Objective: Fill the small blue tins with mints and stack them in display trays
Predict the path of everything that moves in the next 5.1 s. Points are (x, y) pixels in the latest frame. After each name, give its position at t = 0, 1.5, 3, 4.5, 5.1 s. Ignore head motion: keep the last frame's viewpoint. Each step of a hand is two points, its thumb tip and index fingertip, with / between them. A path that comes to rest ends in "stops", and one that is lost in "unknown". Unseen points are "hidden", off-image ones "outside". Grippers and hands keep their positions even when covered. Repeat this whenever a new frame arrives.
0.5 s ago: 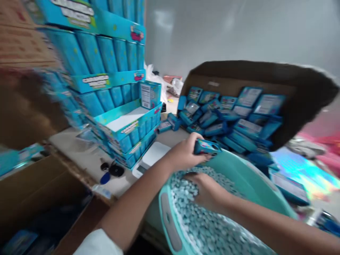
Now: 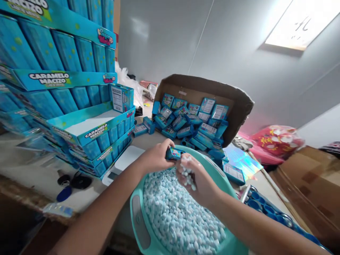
small blue mint tin: (175, 154) (179, 162) (175, 151) (178, 152) (142, 134)
handful of blue and white mints: (188, 176) (193, 158) hidden hidden hidden
left hand: (179, 163)/(175, 149) (181, 169)/(180, 153) (178, 152)/(173, 141) (181, 160)/(176, 145) (148, 138)/(136, 129)
right hand: (181, 160)/(184, 164) (202, 139)/(197, 145) (200, 139)/(198, 139) (184, 149)/(183, 142) (161, 177)/(159, 172)

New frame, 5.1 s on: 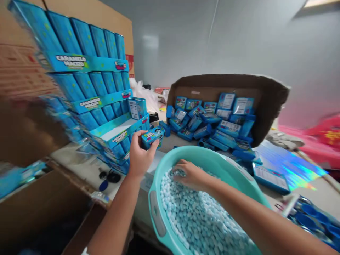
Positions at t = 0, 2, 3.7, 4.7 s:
small blue mint tin: (152, 137) (151, 151) (146, 156) (145, 157)
left hand: (158, 141)/(147, 133) (108, 166)/(114, 159) (148, 164)/(139, 156) (120, 165)/(114, 168)
right hand: (174, 177)/(173, 172) (179, 175)/(175, 176) (175, 177)/(175, 177) (180, 189)/(181, 190)

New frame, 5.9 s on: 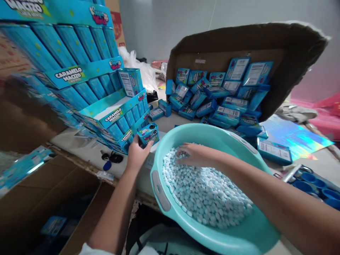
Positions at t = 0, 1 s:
left hand: (152, 141)/(145, 134) (136, 144)/(128, 135)
right hand: (177, 163)/(177, 158) (184, 159)/(184, 161)

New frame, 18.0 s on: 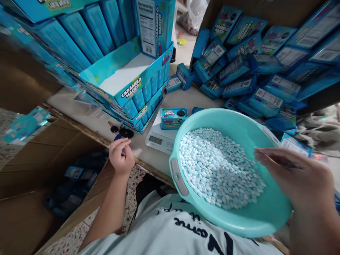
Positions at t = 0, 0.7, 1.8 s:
left hand: (128, 144)/(130, 142) (132, 146)/(126, 141) (131, 145)/(117, 138)
right hand: (257, 153)/(258, 151) (224, 128)/(221, 128) (194, 112)/(178, 110)

